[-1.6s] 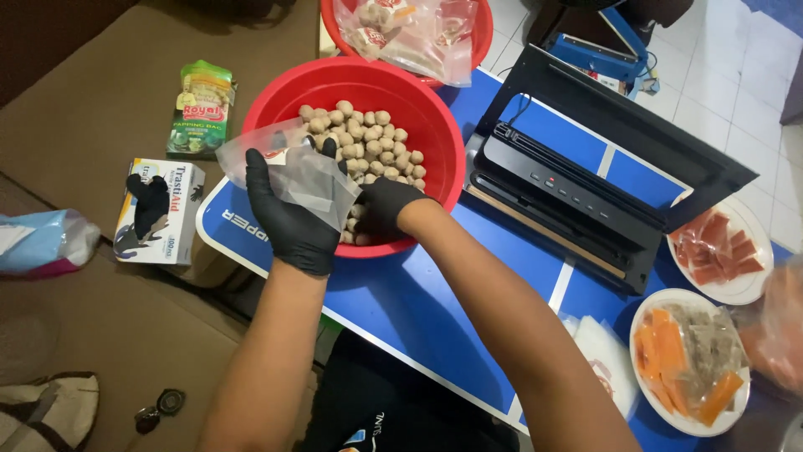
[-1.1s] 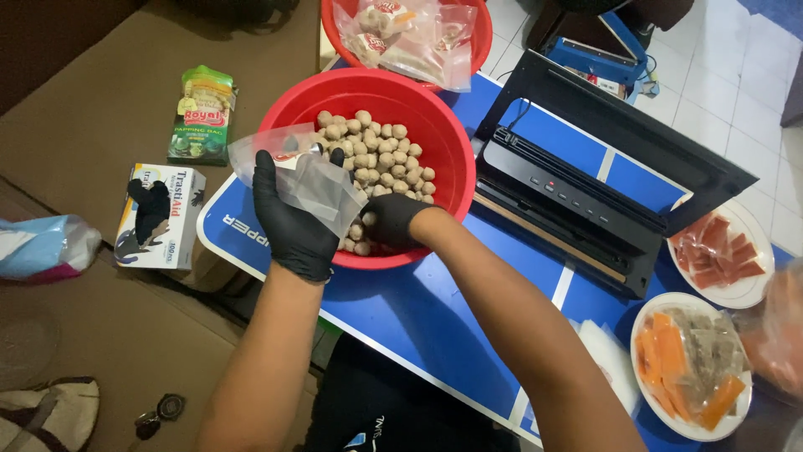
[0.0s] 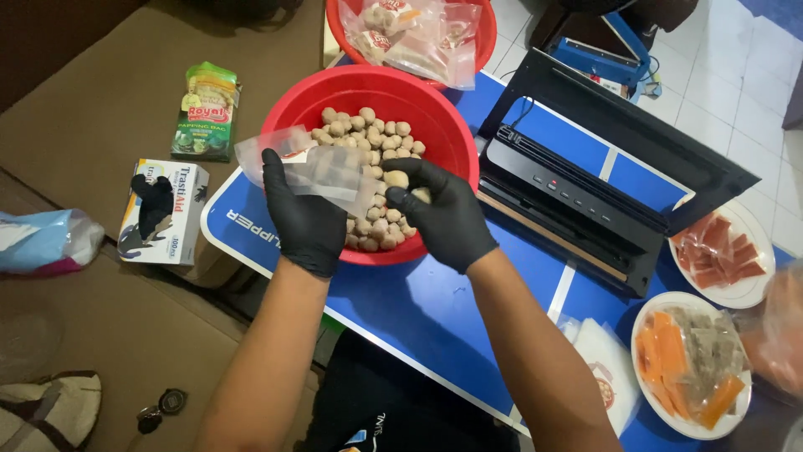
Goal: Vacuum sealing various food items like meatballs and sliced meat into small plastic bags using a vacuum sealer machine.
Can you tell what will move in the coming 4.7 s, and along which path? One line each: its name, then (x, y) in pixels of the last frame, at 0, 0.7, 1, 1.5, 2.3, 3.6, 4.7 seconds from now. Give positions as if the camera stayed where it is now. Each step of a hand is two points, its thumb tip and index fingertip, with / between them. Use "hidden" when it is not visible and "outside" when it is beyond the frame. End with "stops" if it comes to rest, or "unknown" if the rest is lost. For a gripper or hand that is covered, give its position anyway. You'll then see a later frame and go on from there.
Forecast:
clear plastic bag with red logo: (307, 172) (308, 166) (309, 164) (310, 165) (315, 165) (347, 161) (583, 316)
handful of small meatballs: (406, 186) (399, 195) (383, 181) (410, 195) (338, 169) (351, 163) (554, 330)
left hand: (266, 145)/(308, 136) (278, 149)/(318, 146) (283, 146)/(323, 143) (285, 148)/(320, 145) (297, 150)/(332, 143) (307, 143)/(345, 136) (562, 411)/(531, 286)
right hand: (384, 190)/(384, 163) (392, 208)/(383, 182) (382, 196)/(386, 163) (408, 209)/(397, 178) (411, 170)/(412, 158) (405, 211)/(419, 181) (628, 308)/(645, 292)

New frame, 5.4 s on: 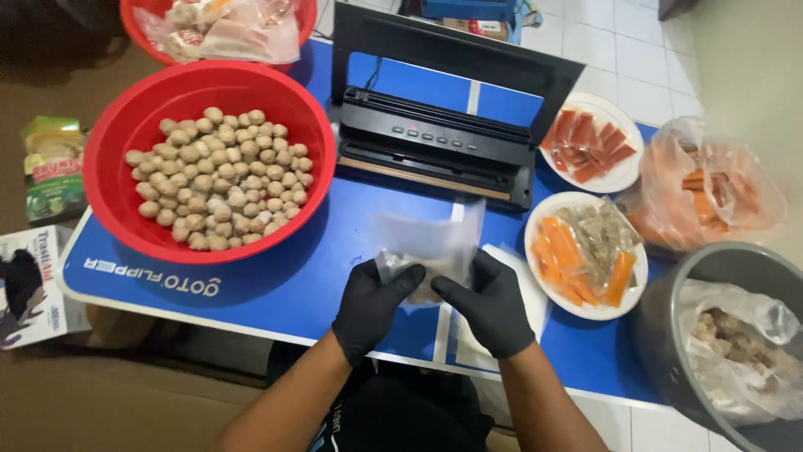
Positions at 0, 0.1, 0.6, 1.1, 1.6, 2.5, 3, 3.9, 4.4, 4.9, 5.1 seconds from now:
clear plastic bag with red logo: (427, 254) (434, 263) (465, 241) (443, 248) (448, 261) (455, 269) (473, 306) (455, 286) (463, 275) (472, 283) (474, 288)
handful of small meatballs: (420, 281) (429, 286) (446, 264) (421, 263) (421, 275) (415, 276) (432, 305) (420, 302) (430, 291) (442, 297) (438, 301)
brown seasoning sachet: hidden hidden hidden hidden hidden (578, 286) (488, 296) (593, 261) (573, 265) stops
left hand: (430, 264)/(431, 267) (431, 270)/(431, 273) (426, 249)/(461, 244) (399, 258)/(417, 246) (402, 267)/(416, 252) (403, 265)/(418, 252) (425, 294)/(441, 282) (404, 279)/(414, 271) (415, 275)/(429, 273) (427, 279)/(446, 279) (424, 283)/(444, 272)
right hand: (426, 284)/(435, 260) (429, 280)/(435, 267) (458, 286)/(475, 263) (595, 282)/(613, 267) (578, 280)/(595, 271) (602, 305)/(597, 293) (533, 318)/(518, 304) (623, 279)/(630, 275) (655, 324)/(665, 309) (704, 348)/(699, 337) (732, 328)/(734, 329)

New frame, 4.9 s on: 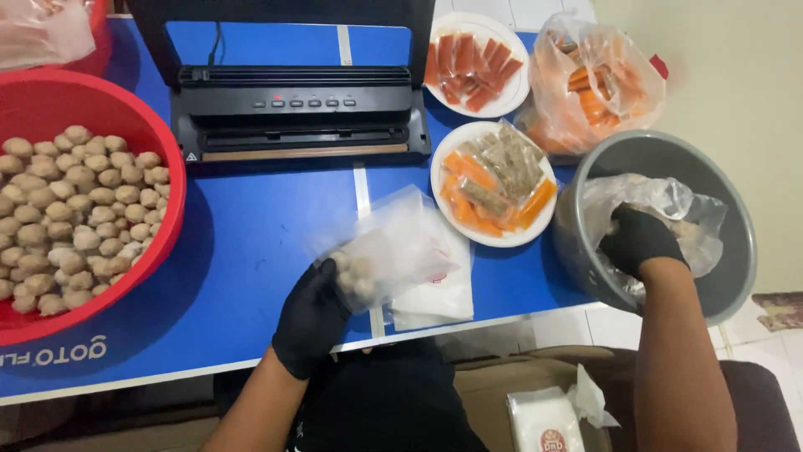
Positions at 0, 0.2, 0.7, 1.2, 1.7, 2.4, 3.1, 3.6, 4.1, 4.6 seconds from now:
clear plastic bag with red logo: (381, 249) (387, 253) (376, 259) (360, 280) (367, 278) (362, 276) (361, 280) (358, 282) (354, 292) (323, 272)
handful of small meatballs: (354, 274) (354, 278) (335, 280) (323, 296) (335, 293) (324, 290) (324, 299) (317, 301) (311, 295) (282, 286)
large rough meatball: hidden (640, 215) (472, 253) (434, 265) (401, 273) (358, 282) (350, 283) (341, 292) (336, 298) (307, 278)
left hand: (332, 261)/(353, 253) (333, 264)/(353, 246) (317, 269)/(332, 246) (308, 283)/(324, 261) (313, 279)/(331, 255) (347, 298)/(355, 274) (312, 278)/(341, 276) (288, 270)/(343, 263) (343, 309)/(345, 285) (321, 287)/(309, 264)
right hand: (613, 239)/(610, 229) (629, 215)/(631, 216) (483, 267)/(467, 224) (442, 283)/(436, 237) (428, 271)/(426, 253) (401, 279)/(398, 271) (375, 294)/(374, 270) (352, 306)/(367, 266) (369, 292)/(380, 296) (478, 202)/(495, 184)

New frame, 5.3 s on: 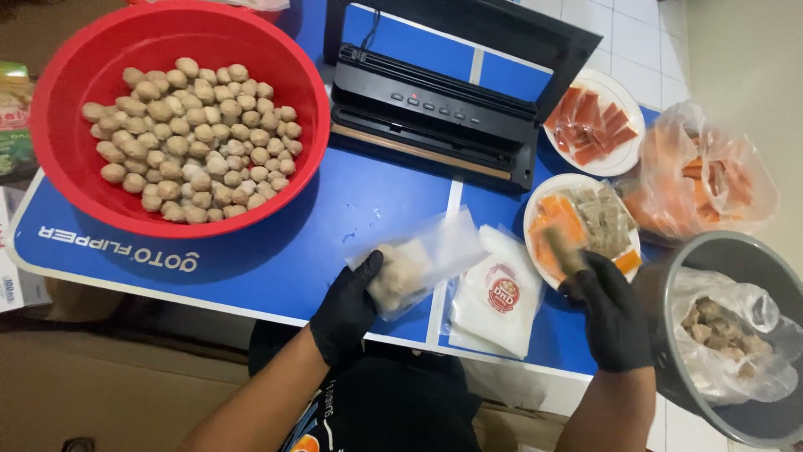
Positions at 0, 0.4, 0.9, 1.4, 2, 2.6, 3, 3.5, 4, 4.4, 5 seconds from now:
clear plastic bag with red logo: (420, 260) (436, 287) (439, 293) (431, 277) (433, 272) (432, 276) (408, 264) (414, 274) (416, 276) (432, 288) (430, 311)
handful of small meatballs: (386, 279) (392, 295) (394, 297) (390, 272) (388, 271) (390, 274) (369, 262) (372, 270) (373, 269) (387, 278) (386, 322)
large rough meatball: (405, 272) (411, 295) (414, 296) (412, 274) (410, 274) (413, 276) (400, 269) (401, 278) (403, 277) hidden hidden
brown seasoning sachet: (563, 252) (536, 276) (450, 306) (422, 299) (417, 299) (414, 301) (407, 292) (409, 301) (407, 303) hidden hidden
orange sauce sachet: hidden hidden hidden hidden (563, 218) (563, 218) (563, 218) (557, 213) (579, 214) (504, 292) (419, 311)
left hand: (387, 244)/(401, 245) (375, 259)/(414, 271) (385, 252)/(419, 271) (369, 235)/(412, 245) (381, 219)/(405, 254) (390, 218)/(412, 255) (389, 266)/(394, 255) (391, 277)/(393, 264) (396, 275)/(398, 260) (412, 298)/(419, 266) (365, 271)/(401, 287)
right hand: (573, 271)/(569, 256) (564, 281)/(564, 270) (495, 307)/(476, 293) (468, 316)/(471, 263) (446, 274)/(455, 269) (447, 295)/(453, 285) (542, 247)/(548, 231) (562, 227)/(567, 215) (579, 227)/(590, 214) (519, 302)/(515, 282) (452, 313)/(450, 304)

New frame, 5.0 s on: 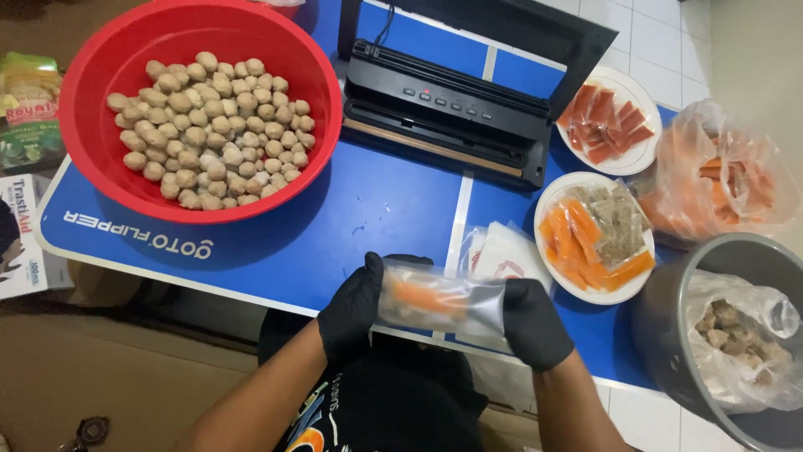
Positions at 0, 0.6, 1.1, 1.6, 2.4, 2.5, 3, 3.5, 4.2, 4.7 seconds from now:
clear plastic bag with red logo: (439, 301) (424, 298) (414, 277) (395, 267) (410, 265) (413, 264) (429, 283) (416, 279) stops
brown seasoning sachet: hidden hidden hidden (388, 293) (402, 291) (405, 290) hidden hidden hidden hidden
orange sauce sachet: (428, 298) (404, 297) (388, 268) (368, 259) (383, 257) (385, 256) (405, 272) (388, 268) (395, 275) (394, 270)
red sauce sachet: hidden hidden hidden (597, 136) (568, 181) (551, 205) (456, 290) (460, 289) (447, 297) (447, 296)
left hand: (375, 260)/(411, 278) (419, 324)/(422, 273) (400, 280)/(402, 255) (379, 272)/(377, 247) (393, 270)/(394, 246) (396, 267)/(403, 245) (409, 265)/(415, 252) (404, 284)/(403, 256) (407, 291)/(412, 268) (411, 283)/(415, 258)
right hand: (461, 303)/(459, 295) (444, 310)/(445, 296) (484, 243)/(481, 249) (559, 159)/(587, 149) (598, 191)/(608, 177) (587, 220)/(591, 204) (491, 285)/(490, 267) (482, 294)/(474, 274) (447, 304)/(433, 292) (464, 295)/(469, 296)

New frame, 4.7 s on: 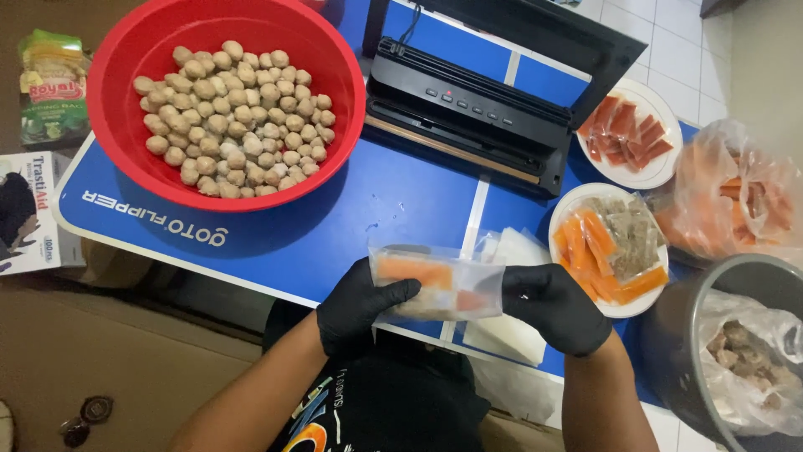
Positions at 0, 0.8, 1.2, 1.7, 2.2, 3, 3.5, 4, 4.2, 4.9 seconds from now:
clear plastic bag with red logo: (437, 285) (442, 289) (438, 285) (433, 278) (438, 268) (427, 266) (418, 273) (415, 348) (429, 300) (431, 277)
large rough meatball: hidden hidden hidden hidden hidden hidden hidden (408, 350) (422, 312) (420, 288)
orange sauce sachet: (414, 271) (426, 275) (421, 273) (414, 270) (417, 262) (407, 259) (392, 260) (419, 279) (433, 288) hidden
red sauce sachet: (462, 300) (434, 298) (430, 291) (414, 287) (413, 280) (403, 279) (387, 275) (430, 297) (452, 308) (440, 271)
left hand: (426, 285)/(430, 261) (401, 257)/(417, 261) (416, 288)/(444, 278) (376, 236)/(404, 238) (379, 239)/(415, 228) (371, 240)/(407, 229) (366, 227)/(398, 247) (426, 273)/(445, 322) (377, 250)/(409, 235) (401, 245)/(411, 242)
right hand: (479, 301)/(484, 302) (470, 298)/(457, 286) (470, 288)/(470, 278) (461, 278)/(462, 271) (430, 278)/(469, 254) (425, 278)/(480, 247) (531, 265)/(521, 240) (449, 310)/(435, 310) (475, 282)/(466, 282) (475, 259)/(469, 261)

